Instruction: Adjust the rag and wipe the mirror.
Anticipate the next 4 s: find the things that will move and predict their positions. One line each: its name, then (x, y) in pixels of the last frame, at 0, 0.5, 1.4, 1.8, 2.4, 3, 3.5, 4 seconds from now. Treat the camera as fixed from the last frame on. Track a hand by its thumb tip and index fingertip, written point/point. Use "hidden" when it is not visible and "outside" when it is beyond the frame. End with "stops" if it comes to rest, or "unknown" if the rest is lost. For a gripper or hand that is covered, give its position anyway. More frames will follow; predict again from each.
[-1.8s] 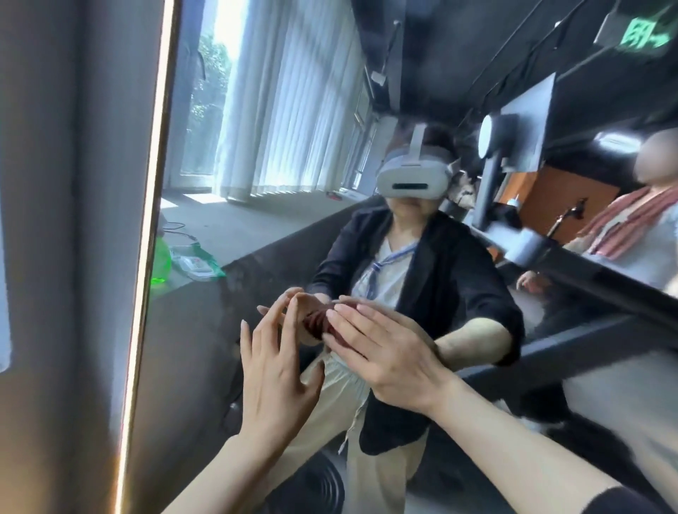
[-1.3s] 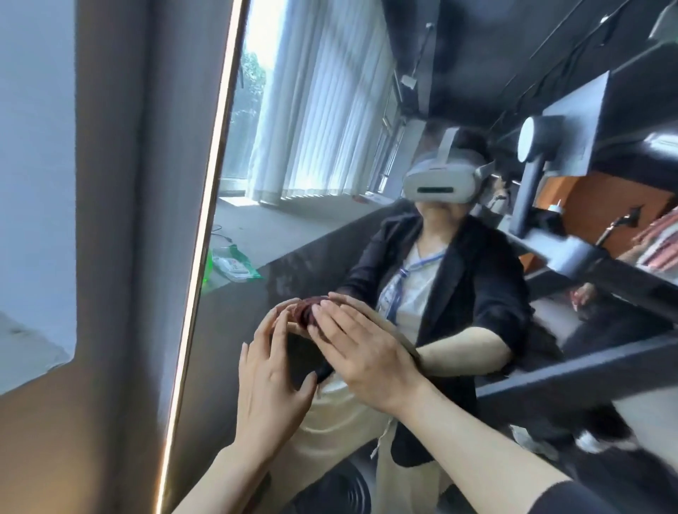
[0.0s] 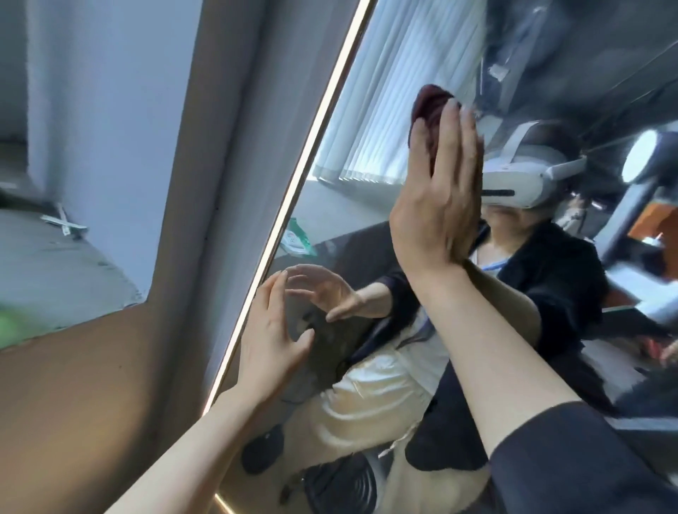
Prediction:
dark red rag: (432, 114) (366, 115) (308, 225) (319, 345) (494, 254) outside outside outside
left hand: (315, 324)/(291, 270) (288, 331)/(273, 277) (263, 344)/(258, 291) (298, 346)/(290, 297) (379, 383)/(378, 322) (421, 430)/(420, 359) (470, 481)/(476, 398) outside/(533, 440)
right hand: (437, 164)/(430, 122) (378, 157)/(374, 118) (328, 251)/(314, 228) (349, 360)/(334, 339) (513, 293)/(496, 259) (667, 309)/outside outside outside

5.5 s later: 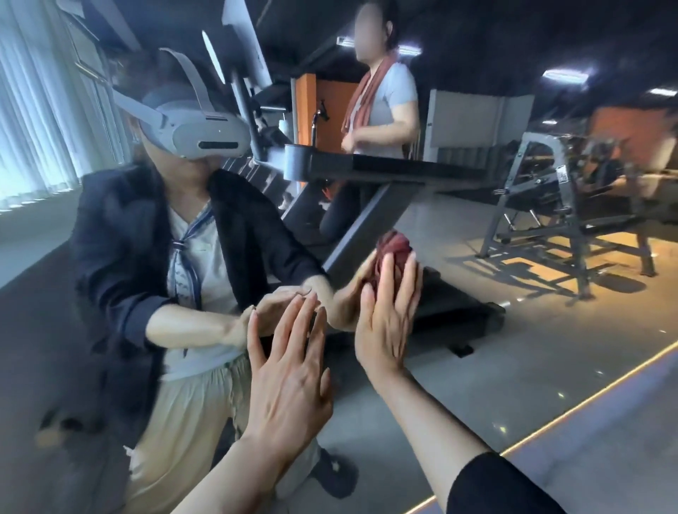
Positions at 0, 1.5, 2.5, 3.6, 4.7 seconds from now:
dark red rag: (393, 258) (517, 323) (342, 319) outside outside
left hand: (317, 375)/(312, 310) (444, 333)/(450, 299) (308, 391)/(311, 342) outside outside
right hand: (369, 282)/(386, 254) (504, 326)/(519, 322) (341, 345)/(332, 322) outside outside

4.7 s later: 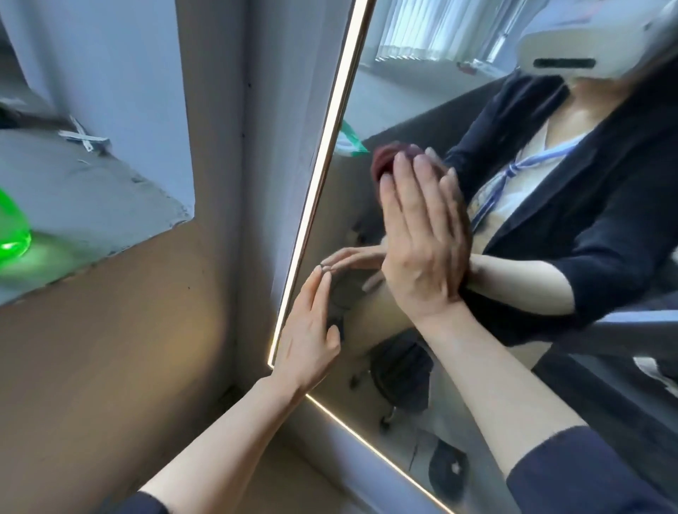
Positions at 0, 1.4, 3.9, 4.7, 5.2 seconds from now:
dark red rag: (392, 164) (368, 215) (353, 389) (452, 261) (403, 222)
left hand: (332, 321)/(328, 266) (344, 332)/(345, 281) (329, 369)/(325, 347) (343, 263)/(347, 223) (321, 268)/(318, 229)
right hand: (403, 206)/(392, 172) (395, 243)/(378, 211) (358, 390)/(339, 388) (447, 281)/(452, 255) (404, 247)/(405, 218)

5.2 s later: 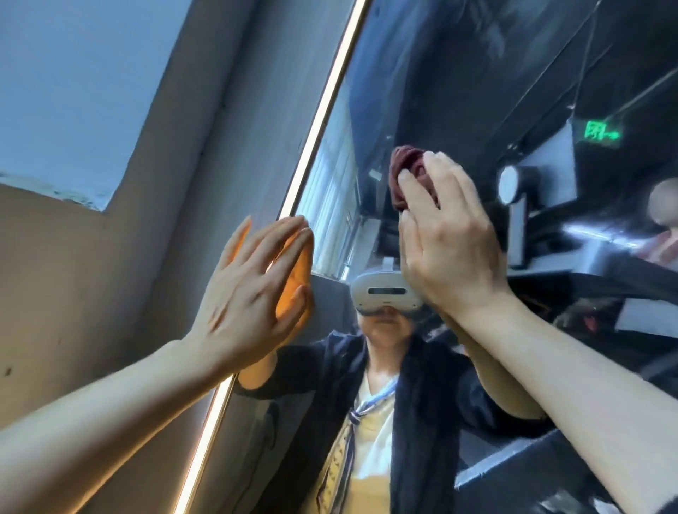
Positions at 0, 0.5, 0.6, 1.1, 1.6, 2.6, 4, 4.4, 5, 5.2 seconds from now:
dark red rag: (413, 177) (283, 280) (232, 400) (327, 319) (489, 242) (466, 157) outside outside outside (615, 492)
left hand: (307, 280)/(302, 227) (264, 403)/(232, 331) (247, 423)/(220, 348) (317, 364)/(310, 305) (410, 314)/(411, 254) (486, 255)/(460, 193) outside outside outside/(603, 427) outside/(581, 458)
right hand: (417, 210)/(412, 177) (310, 320)/(297, 282) (270, 424)/(249, 394) (360, 354)/(342, 321) (480, 274)/(490, 242) (480, 188)/(466, 157) outside outside outside outside/(628, 489)

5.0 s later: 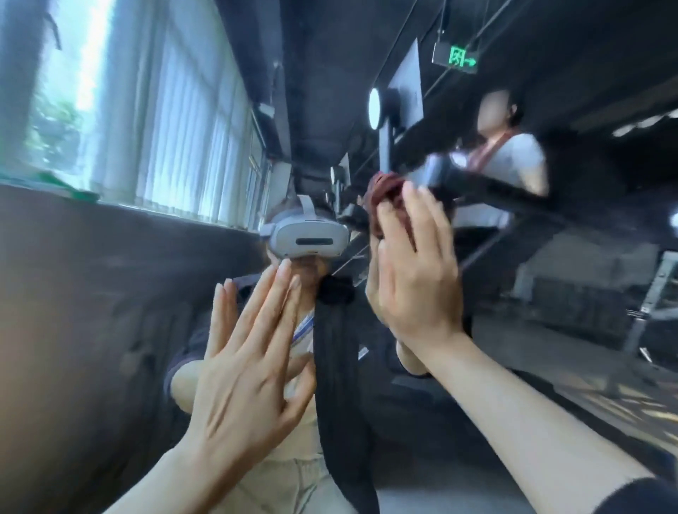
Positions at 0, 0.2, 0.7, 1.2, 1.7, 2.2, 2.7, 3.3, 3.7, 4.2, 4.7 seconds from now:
dark red rag: (390, 201) (314, 330) (343, 323) (374, 254) (349, 255) (356, 272) (408, 225) (230, 326) (169, 196) (128, 187) (119, 212)
left hand: (308, 351)/(291, 277) (300, 383)/(281, 308) (287, 391)/(279, 312) (282, 394)/(279, 313) (282, 396)/(279, 313) (285, 398)/(281, 315) (278, 376)/(280, 297) (157, 322)/(147, 255) (164, 367)/(146, 289) outside/(68, 418) outside/(29, 466)
right hand: (395, 232)/(393, 197) (352, 345)/(322, 325) (377, 337)/(353, 314) (382, 276)/(373, 248) (364, 280)/(348, 244) (374, 300)/(352, 263) (410, 252)/(406, 212) (271, 338)/(242, 315) (200, 237)/(178, 197) (147, 233)/(128, 192) (137, 240)/(120, 205)

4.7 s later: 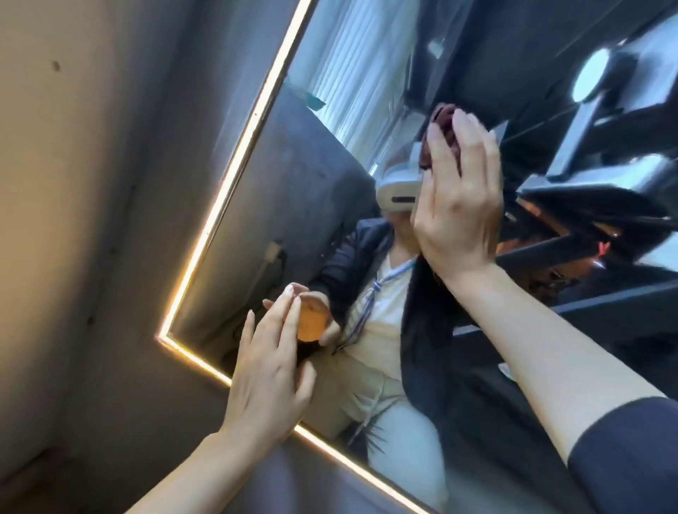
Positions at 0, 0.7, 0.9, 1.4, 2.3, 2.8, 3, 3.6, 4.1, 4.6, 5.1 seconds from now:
dark red rag: (443, 132) (254, 159) (221, 302) (212, 249) (510, 510) (436, 428) (379, 363) (424, 360) (470, 354) (390, 292) (607, 339)
left hand: (305, 366)/(300, 298) (254, 348)/(225, 296) (241, 372)/(215, 323) (205, 396)/(178, 350) (383, 506)/(382, 429) (369, 471)/(377, 409) (360, 430)/(358, 377) (380, 407)/(355, 351) (366, 404)/(343, 347) (389, 415)/(354, 344) (425, 379)/(409, 305)
right hand: (447, 161)/(444, 126) (274, 204)/(262, 162) (244, 331)/(235, 305) (222, 296)/(209, 259) outside/(498, 513) (427, 466)/(426, 428) (383, 396)/(374, 363) (429, 381)/(417, 358) (481, 381)/(472, 356) (401, 317)/(390, 291) (591, 361)/(606, 330)

